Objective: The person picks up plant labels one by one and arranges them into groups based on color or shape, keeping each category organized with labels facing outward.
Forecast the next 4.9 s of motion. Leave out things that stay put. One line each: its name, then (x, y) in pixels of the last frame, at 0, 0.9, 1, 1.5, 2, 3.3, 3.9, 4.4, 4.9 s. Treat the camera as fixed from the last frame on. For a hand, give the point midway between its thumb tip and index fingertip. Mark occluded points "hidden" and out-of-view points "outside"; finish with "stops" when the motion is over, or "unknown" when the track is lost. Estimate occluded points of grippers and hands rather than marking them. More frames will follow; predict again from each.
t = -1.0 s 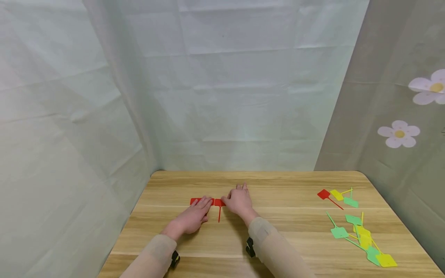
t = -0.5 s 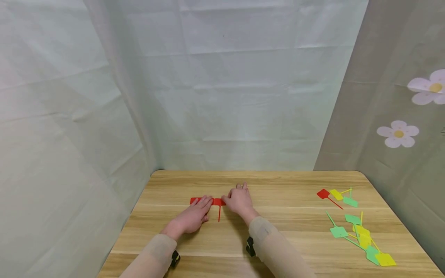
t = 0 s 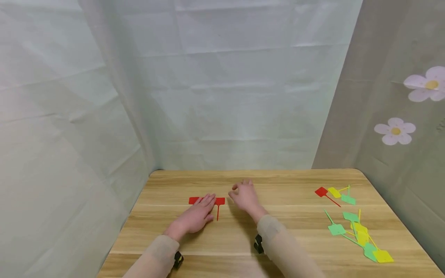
red plant label: (321, 192) (321, 192) (321, 192) (321, 192) (321, 192) (318, 190) (318, 191) (317, 192) (298, 192)
right hand: (224, 192) (250, 191) (250, 191) (270, 189) (311, 188) (320, 192) stops

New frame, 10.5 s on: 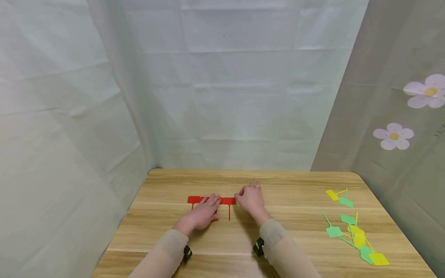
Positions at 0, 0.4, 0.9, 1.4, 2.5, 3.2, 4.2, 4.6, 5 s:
green plant label: (334, 231) (334, 231) (334, 231) (334, 231) (334, 231) (334, 231) (333, 228) (331, 225) (326, 217)
right hand: (231, 197) (232, 197) (237, 196) (264, 196) (279, 200) (327, 227) (327, 231) (326, 230) (323, 219)

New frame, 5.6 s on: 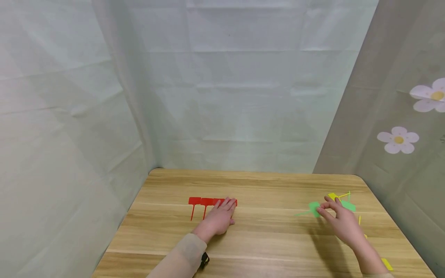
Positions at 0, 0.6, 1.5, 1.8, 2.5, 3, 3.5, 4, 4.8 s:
green plant label: (314, 209) (293, 207) (267, 200) (257, 201) (247, 202) stops
right hand: (311, 211) (289, 209) (263, 198) (252, 197) (242, 198) (239, 200) stops

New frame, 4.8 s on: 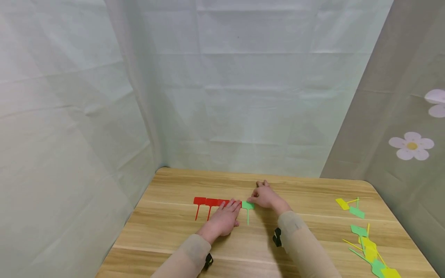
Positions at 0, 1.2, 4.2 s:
right hand: (243, 202) (265, 198) (353, 233)

